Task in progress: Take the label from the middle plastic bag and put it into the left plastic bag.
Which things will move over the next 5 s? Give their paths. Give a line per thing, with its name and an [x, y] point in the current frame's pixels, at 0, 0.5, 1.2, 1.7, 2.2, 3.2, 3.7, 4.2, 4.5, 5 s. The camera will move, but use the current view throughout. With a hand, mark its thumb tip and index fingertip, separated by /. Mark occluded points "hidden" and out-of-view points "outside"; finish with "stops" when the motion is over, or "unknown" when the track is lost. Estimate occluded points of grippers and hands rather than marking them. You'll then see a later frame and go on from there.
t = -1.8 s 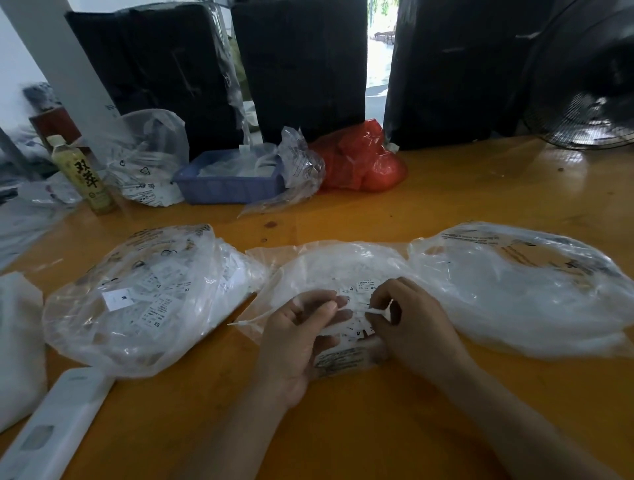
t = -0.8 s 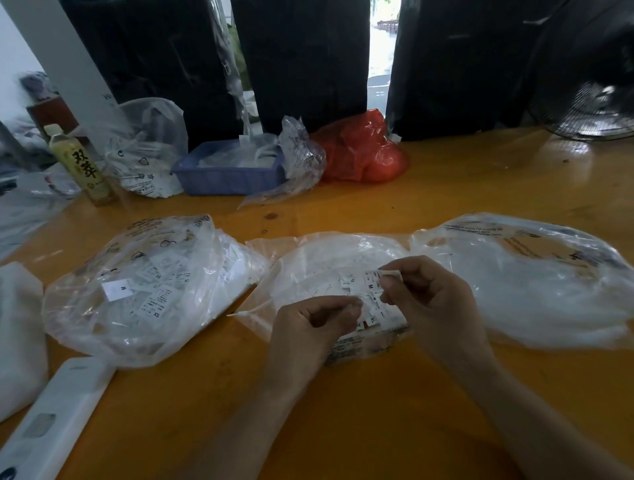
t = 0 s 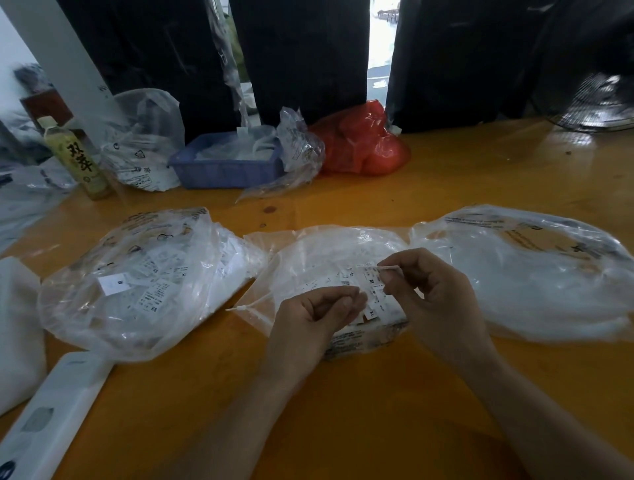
white printed label: [388, 269] [364, 293] [368, 305] [363, 306] [345, 318] [201, 231] hidden hidden hidden hidden
small clear plastic sleeve: [359, 299] [359, 304] [364, 306] [361, 306] [345, 315] [203, 224] hidden hidden hidden hidden
left hand: [349, 299]/[354, 289] [354, 301]/[363, 294] [352, 298]/[358, 282] [348, 292]/[350, 287] [340, 282]/[341, 274] [193, 237]/[192, 227] [163, 267]/[154, 266] [237, 245]/[250, 244] [352, 288]/[365, 290] [341, 283]/[364, 298]
right hand: [383, 273]/[382, 265] [379, 285]/[372, 279] [370, 292]/[375, 274] [369, 285]/[375, 280] [355, 301]/[354, 291] [442, 239]/[442, 230] [480, 268]/[474, 263] [460, 231]/[457, 228] [365, 299]/[359, 285] [356, 295]/[360, 288]

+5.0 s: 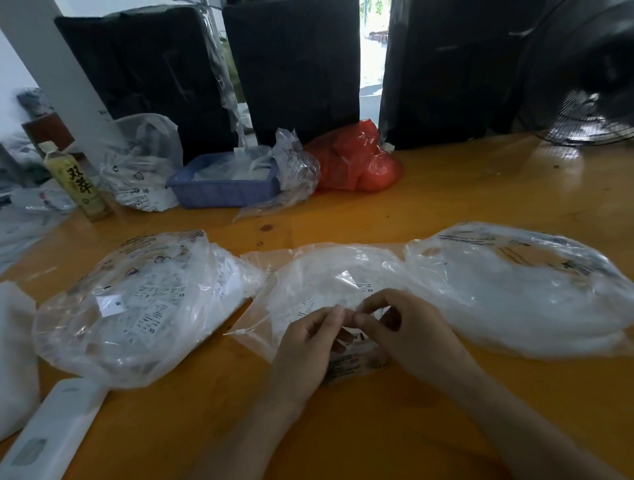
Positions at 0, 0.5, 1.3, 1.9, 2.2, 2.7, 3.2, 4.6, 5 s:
white printed label: hidden hidden [370, 299] [373, 290] [388, 287] [391, 283] [392, 286] [360, 307] [358, 320]
left hand: [337, 303]/[360, 317] [337, 302]/[340, 300] [336, 303]/[346, 305] [336, 308]/[343, 303] [332, 300]/[341, 297] [346, 307]/[346, 296] [348, 316]/[345, 309] [353, 324]/[348, 303] [347, 316]/[344, 304]
right hand: [353, 314]/[356, 307] [354, 315]/[355, 323] [368, 307]/[379, 296] [369, 294]/[378, 280] [371, 289]/[377, 298] [379, 289]/[379, 270] [381, 290]/[382, 286] [372, 307]/[367, 297] [372, 308]/[358, 301]

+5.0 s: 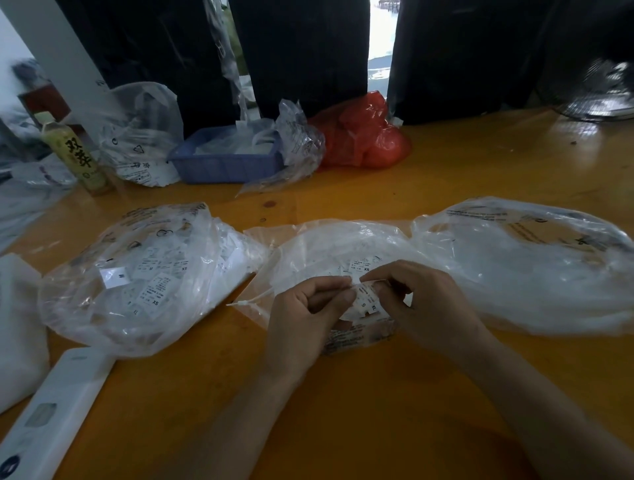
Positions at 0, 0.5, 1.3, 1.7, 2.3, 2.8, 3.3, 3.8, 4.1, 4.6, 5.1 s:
white printed label: [363, 295] [350, 302] [195, 242] hidden hidden hidden hidden hidden hidden hidden hidden
small clear plastic sleeve: [359, 298] [350, 302] [195, 240] hidden hidden hidden hidden hidden hidden hidden hidden
small clear plastic sleeve: hidden hidden hidden hidden hidden hidden [368, 276] [354, 288] [339, 286] stops
left hand: [351, 290]/[348, 279] [348, 283]/[347, 272] [191, 247]/[191, 228] [158, 276]/[158, 268] [311, 267]/[315, 263] [335, 280]/[346, 279] [334, 269]/[342, 256] [337, 281]/[340, 281] [329, 280]/[331, 274] [331, 277]/[339, 268] [331, 273]/[342, 272]
right hand: [376, 283]/[362, 276] [359, 289]/[356, 286] [459, 233]/[455, 229] [494, 263]/[485, 267] [495, 260]/[477, 238] [484, 229]/[495, 246] [394, 264]/[388, 266] [371, 274]/[365, 266] [366, 288]/[365, 258] [364, 281]/[363, 268] [358, 281]/[363, 261]

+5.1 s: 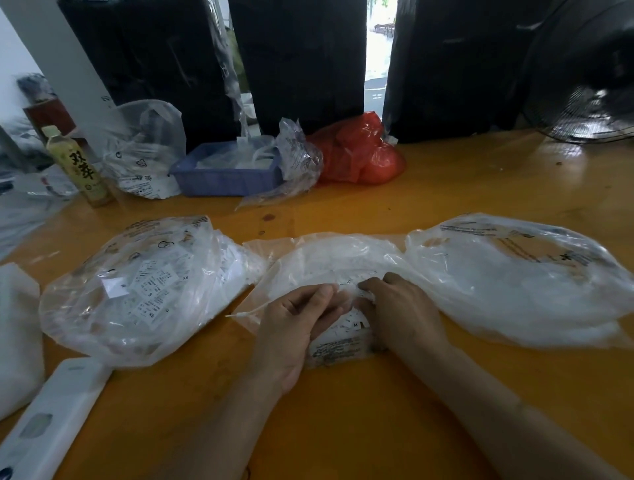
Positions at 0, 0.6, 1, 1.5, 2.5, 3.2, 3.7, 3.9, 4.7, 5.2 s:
white printed label: [365, 293] [374, 284] [375, 282] [368, 280] [357, 298] [338, 320] [313, 275] [189, 254] hidden hidden
small clear plastic sleeve: [340, 299] [340, 301] [340, 302] [344, 309] [348, 310] [338, 320] [313, 273] [189, 252] hidden hidden
left hand: [329, 285]/[340, 284] [331, 292]/[332, 289] [334, 298]/[338, 287] [340, 292]/[345, 287] [341, 298]/[341, 287] [335, 293]/[337, 283] [302, 281]/[301, 252] [165, 263]/[178, 244] [280, 275]/[291, 270] [318, 294]/[341, 293]
right hand: [355, 293]/[359, 274] [363, 286]/[369, 278] [374, 281]/[371, 276] [375, 279]/[369, 270] [370, 286]/[359, 274] [346, 305]/[341, 297] [385, 270]/[385, 262] [452, 242]/[449, 234] [490, 274]/[480, 279] [472, 242]/[477, 238]

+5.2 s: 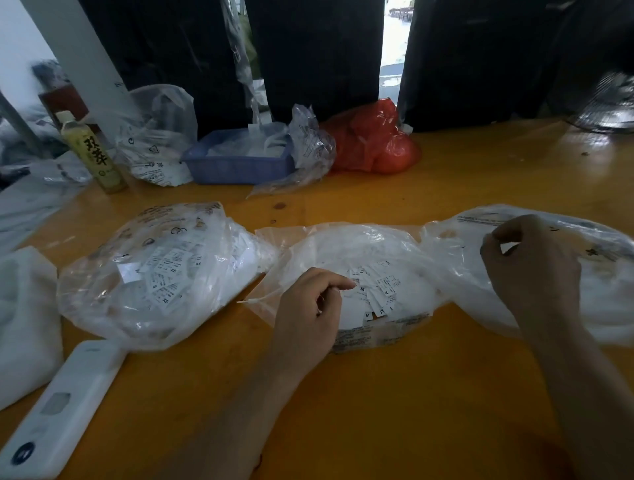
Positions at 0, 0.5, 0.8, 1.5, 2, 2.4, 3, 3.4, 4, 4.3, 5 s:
white printed label: hidden hidden hidden hidden hidden hidden [383, 268] [393, 262] [369, 291] [353, 292] [224, 239]
small clear plastic sleeve: hidden hidden hidden [361, 285] [338, 283] [338, 279] [344, 282] [351, 283] [359, 297] [353, 293] [224, 237]
left hand: [330, 284]/[354, 283] [332, 286]/[355, 284] [333, 286]/[356, 283] [355, 276]/[355, 272] [332, 277]/[332, 268] [328, 274]/[331, 266] [336, 276]/[340, 267] [340, 278]/[347, 271] [356, 286]/[355, 276] [348, 279]/[348, 270] [210, 244]/[219, 231]
right hand: [493, 234]/[498, 230] [483, 250]/[497, 237] [498, 231]/[499, 226] [370, 283]/[376, 261] [360, 321]/[346, 307] [363, 322]/[345, 301] [388, 271]/[390, 274] [391, 264]/[390, 263] [371, 290]/[364, 273] [367, 286]/[366, 280] [438, 244]/[435, 236]

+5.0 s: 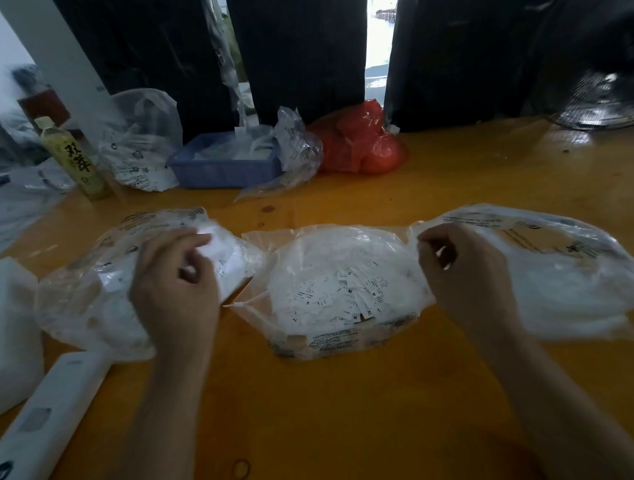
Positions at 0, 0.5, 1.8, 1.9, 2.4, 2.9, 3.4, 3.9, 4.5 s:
small clear plastic sleeve: hidden hidden [347, 298] [347, 297] [343, 286] [334, 298] [339, 293] stops
left hand: [192, 251]/[202, 237] [147, 276]/[158, 268] [338, 286]/[347, 288] [338, 286]/[344, 288] [348, 286]/[349, 278] [325, 286]/[336, 278] [331, 279]/[335, 276] [334, 285]/[336, 281] [336, 289]/[336, 280]
right hand: [423, 244]/[419, 236] [488, 258]/[484, 270] [356, 285]/[358, 293] [355, 284]/[358, 297] [359, 278]/[355, 291] [359, 307]/[368, 277] [369, 292]/[368, 290] [366, 285]/[366, 287] [376, 275]/[378, 247]

